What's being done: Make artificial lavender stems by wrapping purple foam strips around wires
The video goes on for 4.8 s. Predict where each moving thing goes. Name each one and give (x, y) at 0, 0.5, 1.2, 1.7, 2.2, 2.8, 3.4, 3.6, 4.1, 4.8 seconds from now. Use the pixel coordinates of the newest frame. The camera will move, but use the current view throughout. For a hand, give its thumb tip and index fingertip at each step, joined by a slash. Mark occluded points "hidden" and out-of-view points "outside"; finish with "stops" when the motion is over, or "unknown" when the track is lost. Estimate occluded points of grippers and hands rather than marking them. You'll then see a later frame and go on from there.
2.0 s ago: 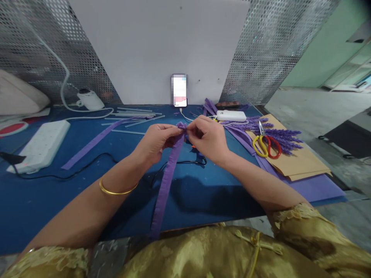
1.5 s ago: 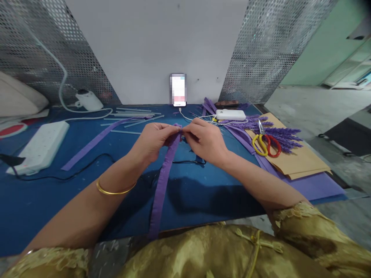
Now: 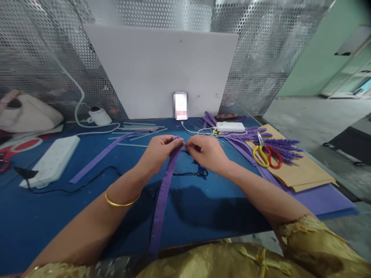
purple foam strip wound on a wire stem: (166, 181) (168, 183) (168, 186) (166, 192) (162, 203) (154, 200) (154, 198) (156, 199) stops
blue hot glue gun: (201, 168) (201, 168) (201, 168) (201, 168) (201, 168) (189, 163) (216, 143) (195, 155) (161, 185) (161, 185)
left hand: (188, 139)/(183, 147) (189, 140)/(184, 143) (187, 139)/(182, 142) (186, 144)/(183, 146) (175, 156)/(174, 157) (164, 150)/(164, 153) (164, 151)/(164, 153) (167, 153)/(167, 154) (171, 155)/(170, 155) (172, 155)/(171, 156)
right hand: (190, 146)/(187, 151) (189, 147)/(187, 152) (190, 146)/(187, 151) (190, 153)/(187, 156) (209, 144)/(211, 153) (198, 160)/(200, 163) (218, 137)/(216, 137) (206, 148)/(205, 153) (186, 176)/(194, 174) (186, 176)/(196, 175)

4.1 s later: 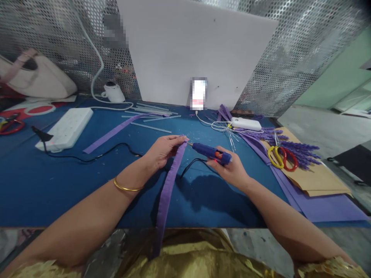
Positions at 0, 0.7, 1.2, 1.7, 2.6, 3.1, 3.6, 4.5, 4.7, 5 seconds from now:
blue hot glue gun: (213, 153) (211, 154) (211, 155) (211, 156) (210, 159) (210, 162) (209, 161) (216, 141) (211, 143) (210, 144)
right hand: (205, 161)/(212, 161) (204, 161)/(214, 163) (204, 162)/(214, 164) (203, 164)/(214, 165) (203, 166)/(214, 167) (201, 170)/(214, 169) (201, 169)/(215, 169) (218, 143)/(213, 146) (215, 148)/(216, 142) (213, 150)/(213, 146)

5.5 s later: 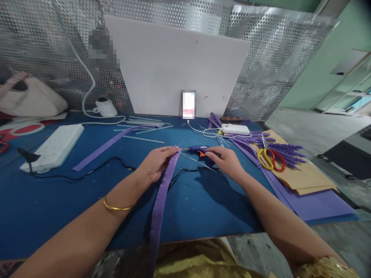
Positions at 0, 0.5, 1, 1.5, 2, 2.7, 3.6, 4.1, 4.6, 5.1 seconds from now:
purple foam strip wound on a wire stem: (163, 190) (157, 191) (161, 193) (164, 196) (167, 196) (171, 197) stops
left hand: (182, 149)/(181, 150) (190, 155)/(188, 156) (193, 158)/(192, 160) (196, 162)/(195, 161) (195, 159)/(195, 160) (196, 164)/(192, 169) (195, 164)/(191, 170) (197, 165)/(192, 172) (197, 169)/(193, 171) (197, 168)/(193, 169)
right hand: (206, 153)/(204, 154) (199, 180)/(197, 181) (196, 169)/(194, 169) (195, 170)/(193, 167) (197, 170)/(196, 167) (200, 168)/(196, 169) (197, 169)/(192, 168) (196, 168)/(198, 168) stops

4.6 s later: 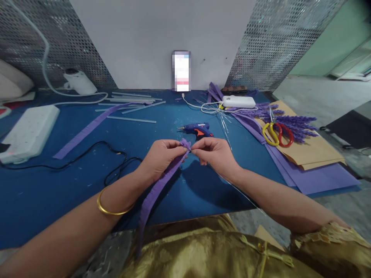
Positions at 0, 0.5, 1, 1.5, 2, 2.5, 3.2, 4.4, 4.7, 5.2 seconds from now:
purple foam strip wound on a wire stem: (163, 181) (163, 182) (163, 182) (163, 181) (168, 183) (169, 181) (169, 166) (162, 164) stops
left hand: (192, 150)/(188, 153) (192, 149)/(188, 151) (192, 149)/(187, 152) (193, 149)/(187, 153) (193, 149)/(190, 155) (192, 145)/(187, 150) (190, 121)/(186, 127) (188, 109)/(184, 124) (188, 111)/(182, 122) (188, 113)/(183, 121)
right hand: (192, 151)/(193, 151) (190, 151)/(191, 151) (190, 152)/(192, 151) (192, 151)/(195, 149) (198, 150)/(196, 152) (198, 145)/(193, 150) (194, 123)/(191, 131) (195, 123)/(187, 124) (193, 124)/(186, 126) (186, 126)/(188, 126)

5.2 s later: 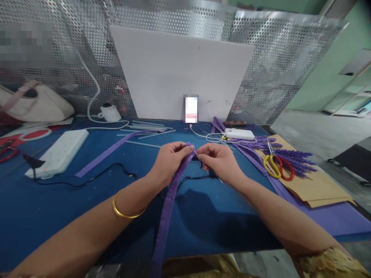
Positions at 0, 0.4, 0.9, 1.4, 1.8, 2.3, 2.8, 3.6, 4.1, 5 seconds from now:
left hand: (198, 147)/(194, 152) (199, 147)/(195, 152) (199, 147)/(196, 151) (199, 153)/(197, 152) (200, 152)/(197, 154) (194, 144)/(190, 143) (191, 146)/(189, 156) (200, 148)/(185, 162) (194, 147)/(194, 150) (186, 133)/(179, 138)
right hand: (196, 156)/(197, 156) (197, 156)/(197, 156) (198, 157)/(198, 155) (198, 157)/(198, 157) (198, 157)/(198, 156) (201, 153)/(201, 152) (200, 154)/(201, 153) (201, 154)/(201, 153) (203, 152)/(203, 151) (203, 151)/(202, 151)

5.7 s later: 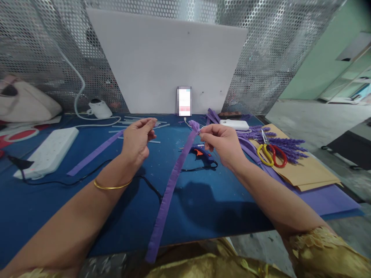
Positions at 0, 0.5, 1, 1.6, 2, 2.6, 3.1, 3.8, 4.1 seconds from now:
purple foam strip wound on a wire stem: (174, 176) (174, 175) (175, 175) (172, 178) (171, 181) (173, 193) stops
right hand: (201, 136)/(201, 136) (202, 136)/(201, 136) (202, 135)/(202, 135) (199, 138)/(199, 137) (197, 139)/(198, 139) (193, 158)/(191, 159) (192, 140)/(189, 143) (200, 134)/(200, 138) (193, 143)/(187, 143)

